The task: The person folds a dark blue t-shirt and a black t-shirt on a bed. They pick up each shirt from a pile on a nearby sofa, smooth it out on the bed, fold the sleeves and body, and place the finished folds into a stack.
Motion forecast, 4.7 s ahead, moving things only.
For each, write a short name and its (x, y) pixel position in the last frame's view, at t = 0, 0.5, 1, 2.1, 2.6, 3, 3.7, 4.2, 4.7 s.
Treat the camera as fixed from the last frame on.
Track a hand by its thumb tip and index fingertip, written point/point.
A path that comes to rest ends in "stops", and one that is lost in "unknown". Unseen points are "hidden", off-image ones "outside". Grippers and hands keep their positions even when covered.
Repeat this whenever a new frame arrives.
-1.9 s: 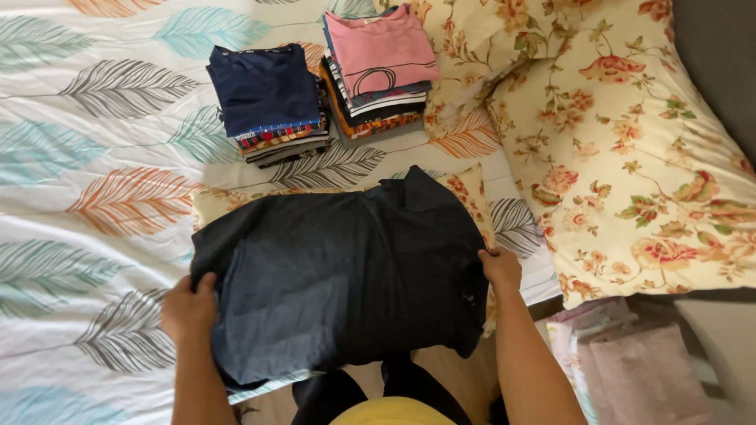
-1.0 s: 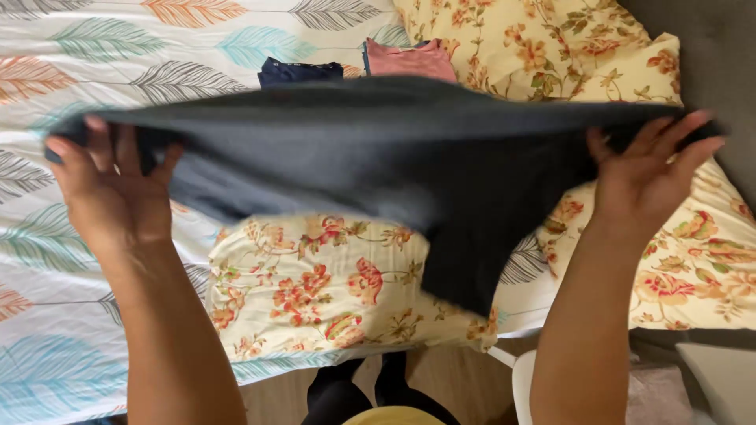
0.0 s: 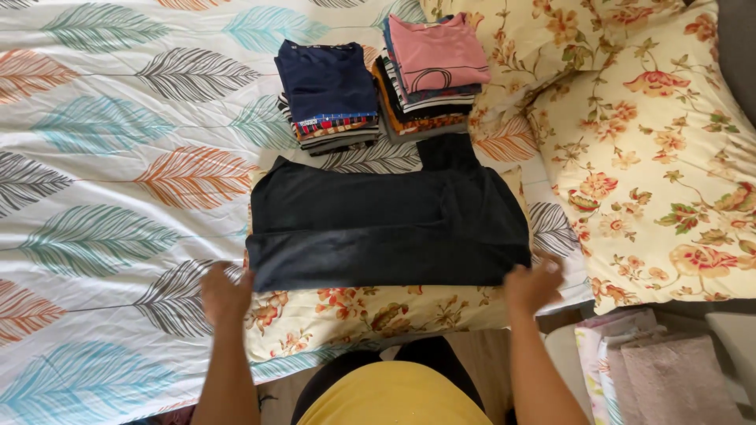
black t-shirt: (387, 230) (393, 239) (376, 252) (385, 245) (371, 248) (380, 244) (376, 245) (374, 252) (402, 251)
left hand: (249, 274)/(228, 267) (274, 247)/(270, 232) (407, 308)/(405, 294) (440, 244)/(443, 214) (431, 234)/(422, 224) (437, 220)/(435, 217) (439, 298)/(437, 286) (434, 257)/(435, 248) (419, 274)/(413, 244)
right hand: (521, 265)/(536, 254) (444, 276)/(446, 253) (517, 292)/(523, 290) (481, 228)/(475, 221) (486, 220)/(491, 216) (491, 218)/(499, 199) (509, 273)/(504, 284) (499, 254)/(503, 259) (525, 268)/(544, 258)

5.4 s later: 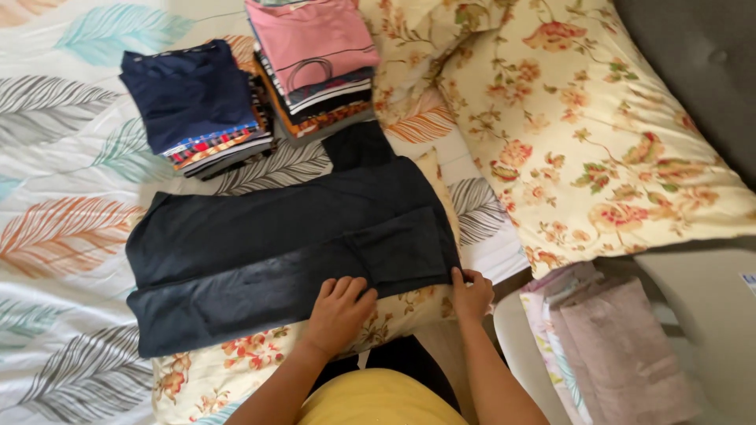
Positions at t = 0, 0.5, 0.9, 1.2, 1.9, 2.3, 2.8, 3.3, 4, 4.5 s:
black t-shirt: (293, 248) (297, 240) (307, 237) (293, 246) (270, 273) (276, 280) (270, 284) (283, 280) (276, 256) (288, 257)
left hand: (372, 302)/(373, 290) (363, 296)/(361, 282) (218, 272)/(199, 256) (168, 244)/(164, 241) (205, 208)/(207, 213) (180, 205)/(188, 212) (177, 205)/(184, 200) (130, 193)/(143, 192) (139, 216)/(129, 214) (104, 279)/(109, 254)
right hand: (455, 270)/(462, 275) (470, 278)/(478, 274) (360, 271)/(366, 247) (325, 243)/(333, 226) (234, 226)/(249, 218) (241, 227)/(259, 225) (274, 215)/(281, 208) (392, 197)/(410, 195) (393, 164)/(394, 144) (470, 214)/(484, 210)

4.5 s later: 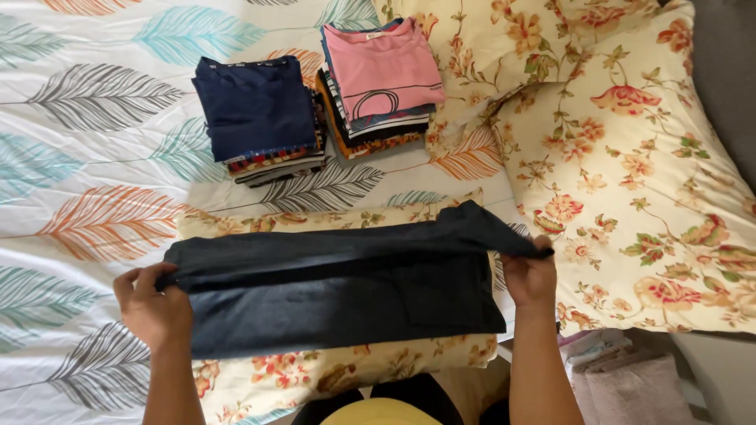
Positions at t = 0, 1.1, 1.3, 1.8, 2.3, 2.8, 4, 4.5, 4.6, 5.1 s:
black t-shirt: (343, 283) (342, 276) (353, 281) (357, 295) (349, 305) (325, 305) (359, 324) (369, 304) (373, 301) (379, 297)
left hand: (164, 292)/(171, 268) (165, 322)/(167, 300) (193, 333)/(195, 316) (197, 328)/(181, 318) (205, 261)/(201, 268) (222, 298)/(202, 273) (473, 338)/(465, 306) (466, 345)/(465, 305) (470, 346)/(468, 306) (521, 332)/(515, 325)
right hand: (524, 251)/(540, 248) (527, 318)/(528, 326) (501, 362)/(491, 348) (407, 328)/(393, 308) (368, 266)/(373, 260) (379, 257)/(390, 248) (497, 274)/(487, 264) (515, 276)/(516, 273) (517, 273)/(525, 270) (514, 259)/(503, 251)

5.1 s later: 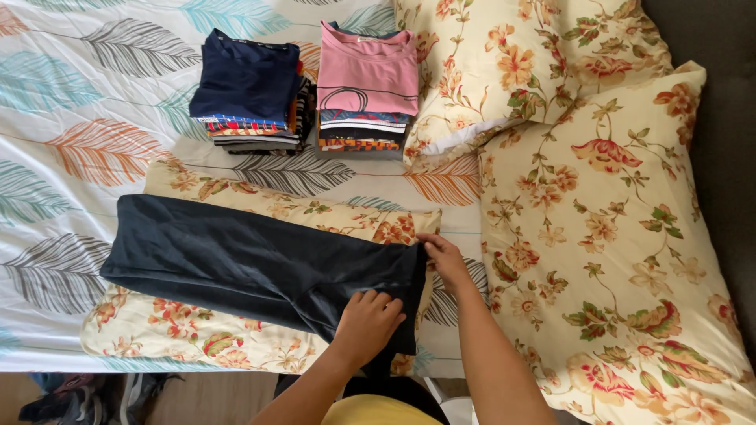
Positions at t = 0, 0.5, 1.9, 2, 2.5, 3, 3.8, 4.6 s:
black t-shirt: (267, 269) (247, 267) (275, 241) (270, 240) (261, 242) (272, 246) (272, 258) (282, 260)
left hand: (402, 313)/(396, 306) (412, 273)/(395, 252) (349, 260)/(349, 263) (349, 251)/(342, 237) (345, 254)/(335, 254) (344, 270)/(332, 267) (339, 257)/(331, 249) (322, 267)/(313, 237)
right hand: (426, 245)/(417, 237) (417, 256)/(418, 249) (397, 293)/(386, 279) (418, 241)/(387, 248) (393, 291)/(413, 271) (391, 309)/(391, 272) (401, 286)/(405, 251) (374, 299)/(383, 268)

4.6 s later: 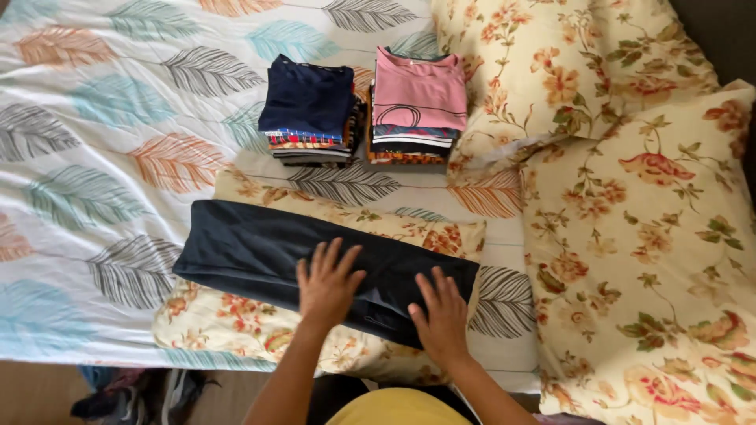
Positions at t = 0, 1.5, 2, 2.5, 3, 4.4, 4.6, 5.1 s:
black t-shirt: (325, 267) (359, 275) (367, 279) (372, 278) (313, 266) (362, 277) (387, 239) (353, 265)
left hand: (362, 275)/(354, 246) (327, 302)/(329, 260) (283, 271)/(280, 262) (308, 287)/(292, 294) (210, 253)/(214, 233) (344, 269)/(338, 256) (358, 284)/(374, 255) (355, 331)/(353, 315)
right hand: (411, 307)/(421, 277) (363, 256)/(355, 254) (366, 284)/(380, 261) (382, 289)/(392, 268) (321, 292)/(330, 273) (400, 269)/(400, 279) (410, 235)/(397, 250) (398, 272)/(403, 269)

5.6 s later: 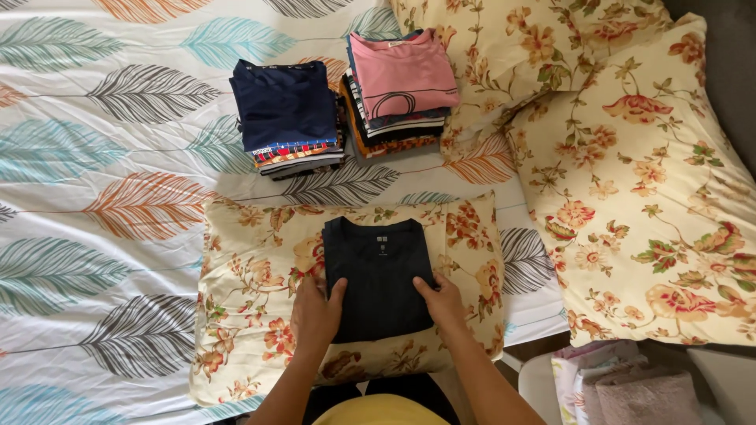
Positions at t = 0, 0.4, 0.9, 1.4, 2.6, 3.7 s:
black t-shirt: (378, 279) (377, 278) (379, 284) (329, 157) (321, 147) (282, 163)
left hand: (342, 281)/(322, 290) (338, 277)/(325, 293) (353, 293)/(343, 278) (284, 152)/(276, 131) (322, 175)/(317, 156) (419, 408)/(427, 386)
right hand: (418, 282)/(421, 276) (414, 269)/(417, 276) (410, 284)/(417, 279) (366, 158)/(393, 109) (330, 187)/(328, 166) (444, 374)/(455, 343)

